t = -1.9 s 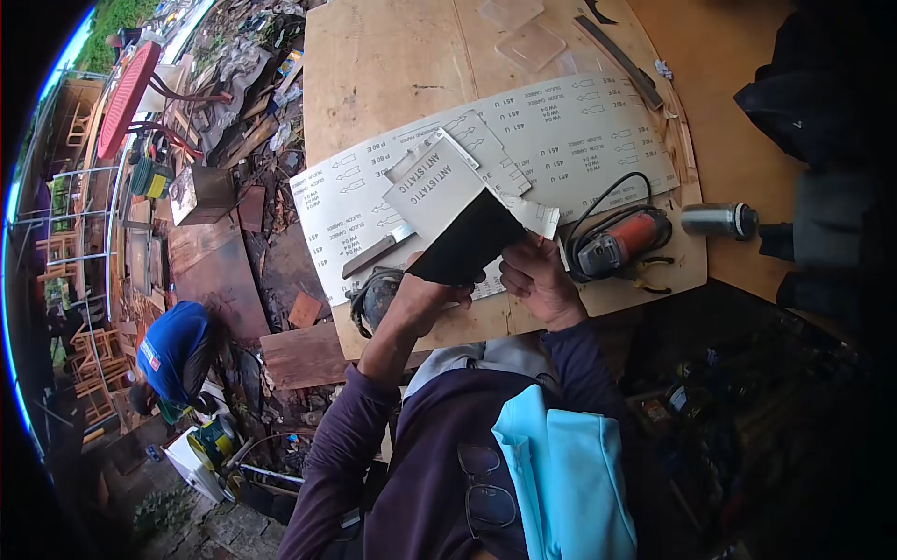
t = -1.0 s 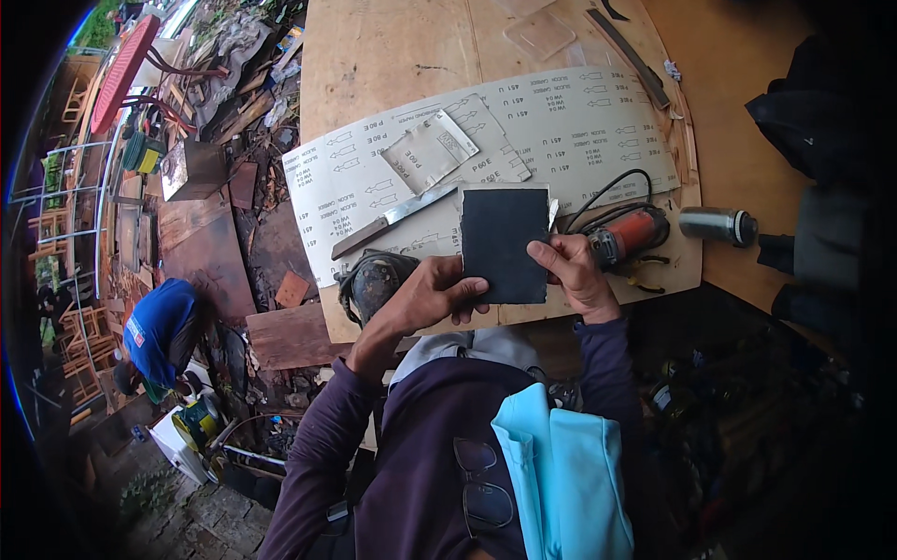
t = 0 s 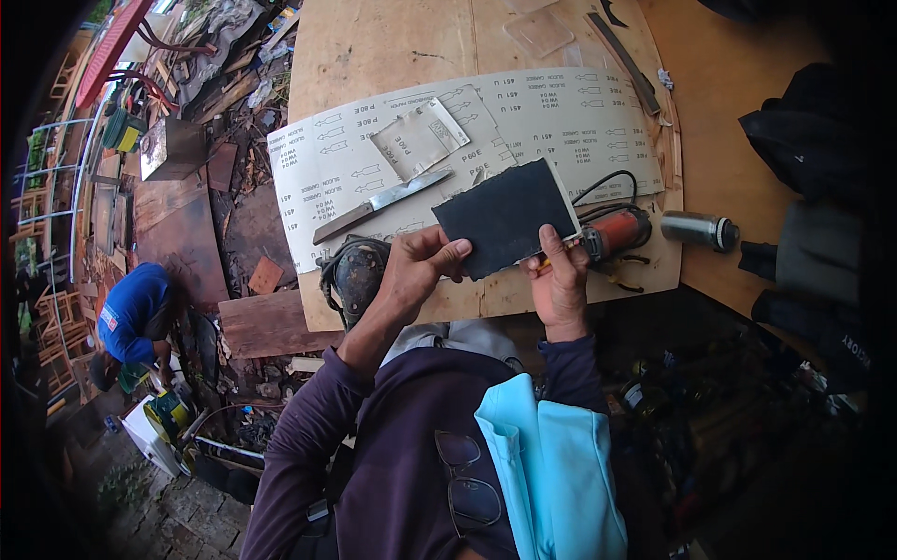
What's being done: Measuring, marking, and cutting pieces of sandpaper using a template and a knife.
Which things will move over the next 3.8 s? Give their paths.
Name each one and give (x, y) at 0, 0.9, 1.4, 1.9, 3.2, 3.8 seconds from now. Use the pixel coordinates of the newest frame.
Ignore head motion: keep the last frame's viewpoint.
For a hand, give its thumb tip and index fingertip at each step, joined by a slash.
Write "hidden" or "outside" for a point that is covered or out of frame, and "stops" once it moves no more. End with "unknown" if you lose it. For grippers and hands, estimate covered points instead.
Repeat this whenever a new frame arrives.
wooden-handled knife: (381, 200) (381, 200) (381, 200) (381, 200) (381, 200) (428, 214)
black sandpaper template: (506, 218) (516, 281) (515, 271) (531, 273) (558, 194) (588, 168)
sandpaper piece printed ANTISTATIC: (565, 195) (574, 264) (570, 251) (580, 245) (608, 212) hidden
short yellow pencil: (547, 260) (551, 316) (552, 306) (604, 265) hidden hidden
left hand: (468, 244)/(459, 260) (461, 258)/(460, 268) (489, 286)/(486, 290) (507, 285)/(502, 288) (354, 220)/(349, 201) (405, 276)/(390, 245)
right hand: (545, 228)/(549, 246) (531, 286)/(543, 268) (529, 281)/(538, 271) (571, 261)/(565, 269) (586, 209)/(577, 201) (608, 189)/(594, 195)

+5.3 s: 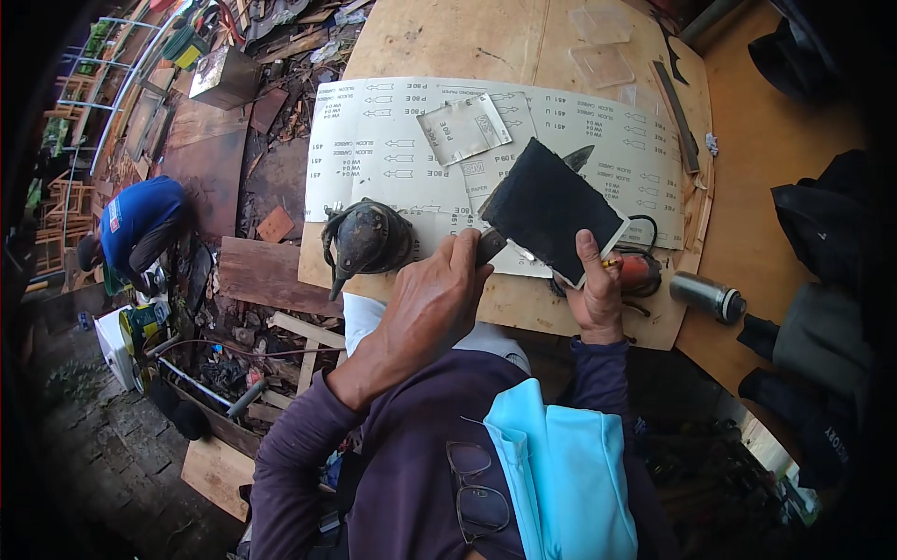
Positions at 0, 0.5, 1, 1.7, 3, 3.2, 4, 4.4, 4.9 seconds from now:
wooden-handled knife: (492, 242) (474, 231) (275, 143) (537, 221) (509, 224) (493, 207) (482, 226) (487, 213) (493, 211)
black sandpaper template: (551, 210) (577, 211) (641, 234) (544, 293) (546, 311) (541, 304) (541, 286) (542, 294) (552, 291)
sandpaper piece printed ANTISTATIC: (617, 235) (637, 228) (681, 257) (574, 253) (485, 293) (476, 281) (486, 271) stops
short yellow pencil: (611, 263) (630, 252) hidden hidden (565, 265) (573, 269) (586, 289) (592, 299) (604, 299)
left hand: (483, 269)/(472, 245) (446, 286)/(436, 258) (311, 206)/(306, 198) (506, 279)/(500, 273) (501, 276)/(490, 272) (490, 261)/(481, 261) (495, 259)/(489, 253) (492, 262)/(483, 260) (503, 258)/(491, 257)
right hand: (585, 233)/(582, 221) (604, 227)/(604, 219) (648, 249)/(645, 235) (556, 286)/(574, 295) (536, 279)/(539, 286) (562, 236)/(533, 256) (549, 285)/(550, 270) (547, 294)/(549, 275) (560, 293)/(562, 269)

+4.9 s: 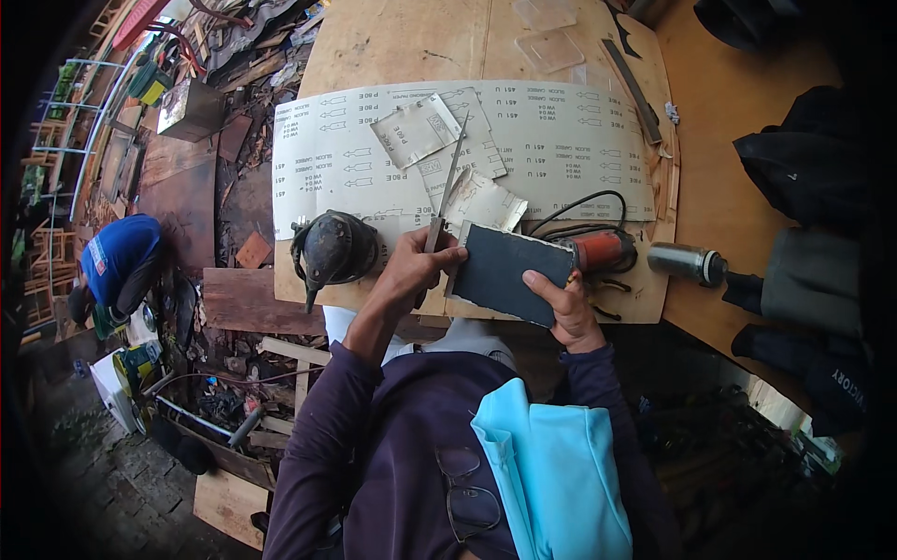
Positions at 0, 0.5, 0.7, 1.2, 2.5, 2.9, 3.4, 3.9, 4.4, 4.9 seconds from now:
wooden-handled knife: (443, 204) (428, 198) (431, 199) (282, 163) (399, 214) stops
black sandpaper template: (512, 274) (505, 271) (504, 269) (502, 180) (509, 165) stops
sandpaper piece printed ANTISTATIC: (454, 270) (458, 260) (453, 259) (380, 176) (512, 227) (495, 228) (474, 222) (488, 226) (485, 228) (476, 228)
short yellow pencil: (573, 279) (577, 274) (573, 273) hidden hidden (545, 267) (547, 289) (549, 322) stops
left hand: (465, 252)/(455, 252) (452, 242)/(455, 246) (452, 244)/(452, 249) (335, 192)/(338, 196) (450, 285)/(449, 252) (454, 297)/(449, 267) (458, 295)/(451, 275) (475, 316)/(464, 291) (471, 314)/(462, 302) (465, 314)/(456, 303)
right hand: (527, 279)/(526, 255) (532, 274)/(527, 248) (528, 273)/(524, 250) (523, 175)/(555, 164) (528, 261)/(517, 250) (512, 260)/(498, 248) (508, 303)/(517, 256) (499, 311)/(507, 288) (499, 311)/(506, 295) (500, 316)/(510, 302)

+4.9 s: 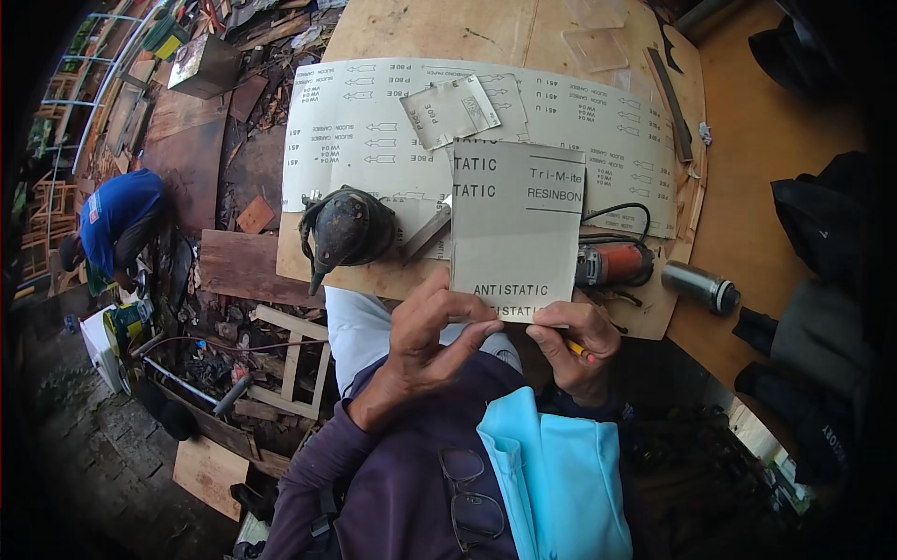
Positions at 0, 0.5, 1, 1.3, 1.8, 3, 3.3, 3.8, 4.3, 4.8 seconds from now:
sandpaper piece printed ANTISTATIC: (516, 231) (525, 227) (515, 223) (501, 224) (496, 228) (509, 228) (507, 231) (520, 227) (534, 233) (551, 245)
short yellow pencil: (575, 347) (577, 347) (574, 330) (560, 311) (544, 311) (544, 304) (534, 309) (541, 301) (520, 300) (535, 313)
left hand: (493, 322)/(486, 311) (491, 322)/(484, 310) (493, 297)/(452, 233) (489, 286)/(465, 253) (482, 289)/(465, 266) (472, 285)/(476, 294) (461, 269)/(460, 293) (471, 267)/(473, 278) (493, 260)/(486, 275) (497, 247)/(481, 263)
right hand: (528, 328)/(542, 315) (533, 317)/(541, 312) (529, 301)/(561, 260) (532, 285)/(514, 283) (515, 290)/(503, 297) (518, 280)/(508, 295) (512, 284)/(499, 295) (515, 285)/(499, 293) (506, 280)/(490, 278) (524, 293)/(511, 300)

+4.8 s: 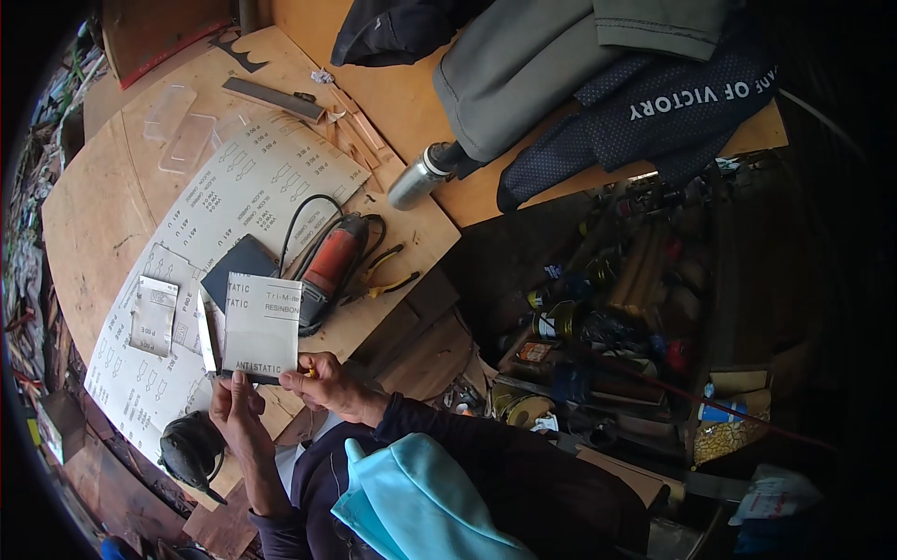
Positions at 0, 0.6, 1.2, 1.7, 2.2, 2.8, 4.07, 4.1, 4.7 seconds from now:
wooden-handled knife: (210, 357) (210, 357) (210, 357) (210, 357) (213, 359) (230, 394) (231, 377) (232, 377) (223, 361)
sandpaper piece printed ANTISTATIC: (262, 326) (279, 340) (279, 326) (285, 327) (255, 281) (248, 283) (225, 304) (227, 303) (219, 314)
short yellow pencil: (310, 372) (320, 373) (313, 366) (314, 362) (292, 342) (270, 319) (249, 340) (251, 340) (242, 338)
left hand: (236, 373)/(242, 392) (240, 373)/(248, 395) (255, 363)/(259, 380) (272, 364)/(271, 368) (239, 398)/(220, 380) (255, 428)/(235, 426) (262, 415)/(240, 411) (263, 414)/(241, 409) (258, 405)/(240, 406)
right hand: (283, 374)/(288, 384) (296, 392)/(296, 389) (293, 385)/(289, 376) (289, 383)/(282, 370) (253, 315)/(253, 319) (243, 309)/(242, 313) (221, 332)/(227, 344) (224, 331)/(230, 343) (217, 362)/(220, 358)

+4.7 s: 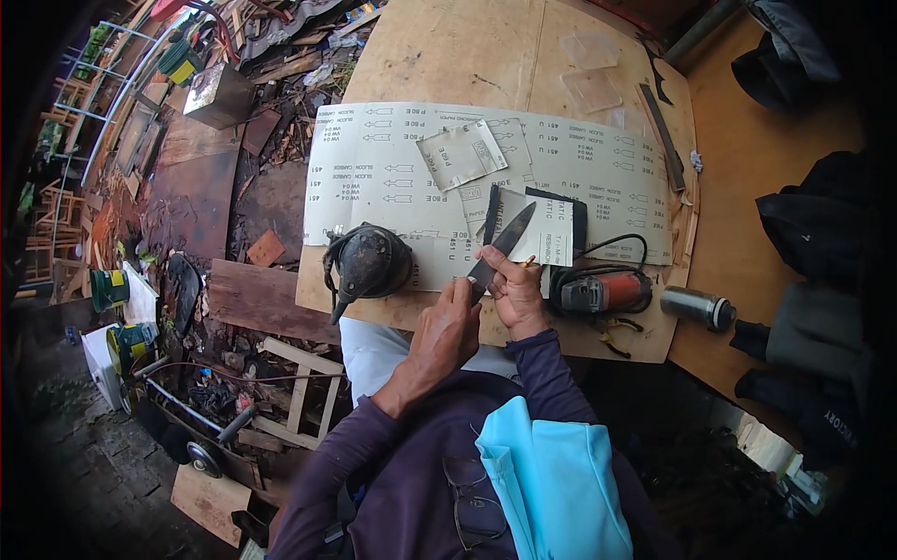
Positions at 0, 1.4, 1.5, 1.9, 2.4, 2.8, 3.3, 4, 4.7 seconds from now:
wooden-handled knife: (495, 255) (492, 287) (489, 287) (507, 261) (493, 280) (491, 273) (490, 280) (495, 277) (499, 272)
sandpaper piece printed ANTISTATIC: (534, 228) (556, 224) (552, 223) (538, 224) (550, 230) (547, 222) (538, 225) (552, 228) (571, 232)
short yellow pencil: (528, 262) (558, 258) (554, 260) (545, 264) (553, 268) (547, 267) (539, 265) hidden hidden
left hand: (478, 310)/(467, 294) (473, 335)/(467, 313) (475, 335)/(468, 315) (490, 313)/(481, 292) (481, 324)/(472, 309) stops
right hand: (489, 249)/(491, 249) (517, 248)/(529, 247) (509, 253)/(522, 252) (503, 256)/(521, 261) (510, 261)/(523, 266) (518, 256)/(528, 258) (508, 253)/(515, 256) (523, 250)/(527, 253) (542, 256)/(539, 261)

